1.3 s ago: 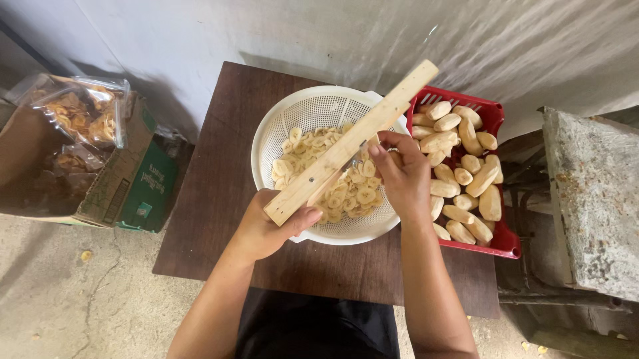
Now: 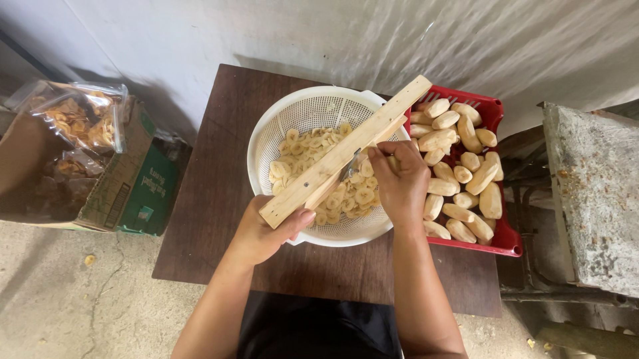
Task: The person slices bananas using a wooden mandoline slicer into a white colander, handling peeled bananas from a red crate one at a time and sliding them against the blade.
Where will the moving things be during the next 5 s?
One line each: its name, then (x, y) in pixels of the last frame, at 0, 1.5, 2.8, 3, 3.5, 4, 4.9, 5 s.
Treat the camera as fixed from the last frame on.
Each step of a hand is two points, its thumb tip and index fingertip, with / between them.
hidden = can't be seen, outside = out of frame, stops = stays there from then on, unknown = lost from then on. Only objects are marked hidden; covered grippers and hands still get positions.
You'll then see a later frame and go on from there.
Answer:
wooden mandoline slicer: (347, 153) (351, 157) (349, 160) (345, 158) (347, 156) (346, 158) (326, 185) (327, 187)
peeled banana piece: (392, 163) (396, 164) (392, 163) (381, 168) (384, 165) (373, 162) (422, 163) (425, 162)
left hand: (308, 216)/(304, 224) (303, 230)/(297, 236) (303, 231)/(296, 238) (292, 229)/(291, 233) (297, 232)/(295, 234) (308, 234)/(295, 242) (340, 257)/(329, 251) (329, 258)/(329, 253)
right hand: (372, 150)/(377, 147) (375, 152)/(379, 145) (377, 148)/(381, 140) (365, 171)/(369, 157) (362, 155)/(371, 144) (357, 157)/(361, 150) (403, 154)/(420, 148) (408, 154)/(424, 146)

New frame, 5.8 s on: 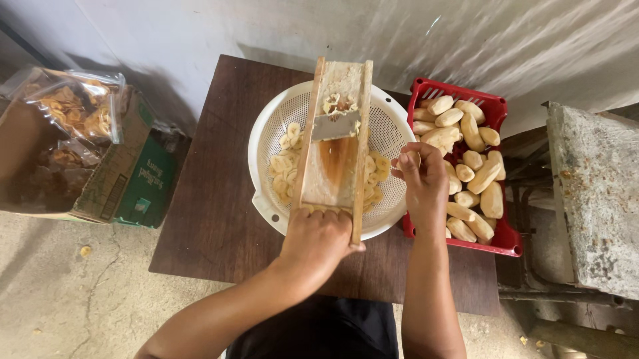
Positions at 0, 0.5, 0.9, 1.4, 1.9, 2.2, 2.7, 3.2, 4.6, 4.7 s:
wooden mandoline slicer: (334, 146) (345, 158) stops
peeled banana piece: (412, 160) (366, 167) (377, 125) (370, 141) (370, 133) (359, 149) (350, 167) (357, 140) (349, 148) (358, 136)
left hand: (355, 247)/(331, 237) (349, 247)/(347, 248) stops
right hand: (405, 156)/(407, 148) (364, 175)/(367, 148) (373, 131)/(379, 106) (369, 147)/(368, 125) (375, 141)/(366, 120) (365, 156)/(356, 136) (355, 179)/(348, 165) (362, 148)/(361, 126) (353, 156)/(349, 142) (360, 144)/(360, 124)

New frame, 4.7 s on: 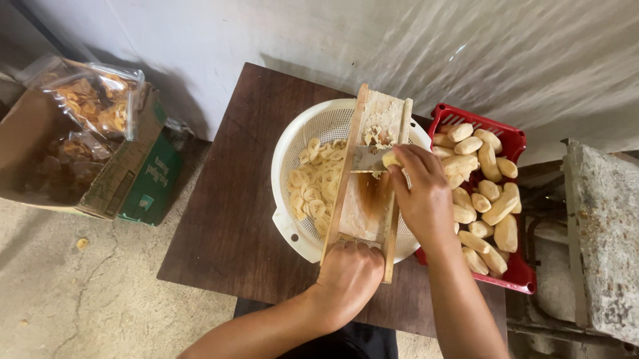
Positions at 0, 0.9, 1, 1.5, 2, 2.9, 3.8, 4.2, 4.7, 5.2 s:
peeled banana piece: (391, 161) (385, 175) (379, 180) (380, 192) (376, 179) (378, 195) (379, 177) (374, 153) (375, 181) (377, 135)
right hand: (392, 169)/(395, 149) (385, 183)/(386, 165) (383, 186)/(383, 165) (383, 201)/(386, 178) (380, 190)/(380, 169) (385, 203)/(387, 179) (384, 180)/(387, 161) (379, 157)/(380, 138) (380, 186)/(382, 168) (385, 143)/(383, 124)

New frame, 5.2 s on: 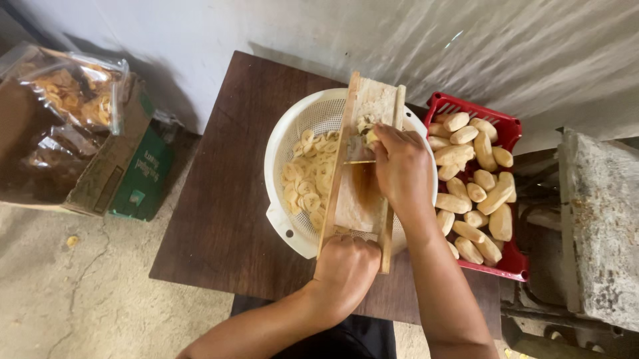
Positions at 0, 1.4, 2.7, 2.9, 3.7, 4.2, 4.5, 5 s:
peeled banana piece: (372, 138) (361, 187) (367, 155) (370, 198) (377, 185) (378, 145) (381, 160) (378, 167)
right hand: (380, 146)/(378, 126) (367, 197)/(368, 181) (372, 160)/(374, 143) (377, 201)/(376, 186) (386, 187)/(386, 172) (384, 149)/(385, 136) (389, 163)/(392, 148) (383, 175)/(387, 165)

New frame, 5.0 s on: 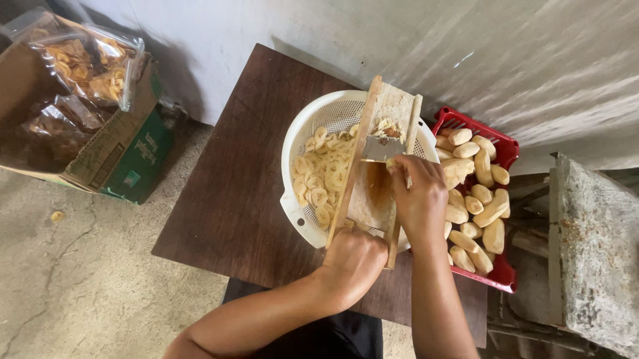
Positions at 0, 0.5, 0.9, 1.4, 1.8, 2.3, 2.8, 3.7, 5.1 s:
peeled banana piece: (391, 164) (377, 169) (378, 140) (380, 158) (378, 160) (379, 175) (377, 145) (377, 161) (389, 147)
right hand: (396, 172)/(400, 162) (385, 172)/(384, 164) (381, 140)/(384, 135) (388, 162)/(388, 148) (386, 161)/(386, 152) (386, 185)/(386, 172) (382, 147)/(383, 142) (381, 169)/(379, 158) (387, 151)/(400, 140)

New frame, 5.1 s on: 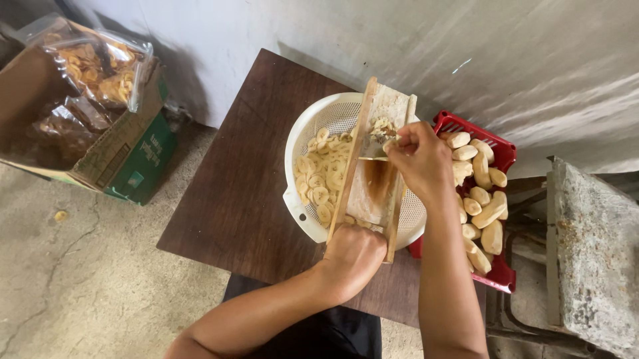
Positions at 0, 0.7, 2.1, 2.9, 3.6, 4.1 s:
peeled banana piece: (389, 145) (381, 156) (376, 158) (379, 141) (384, 155) (391, 171)
right hand: (388, 148)/(400, 138) (386, 160)/(388, 152) (378, 159)/(381, 153) (380, 151)/(387, 141) (386, 167)/(394, 152) (393, 175)/(399, 166)

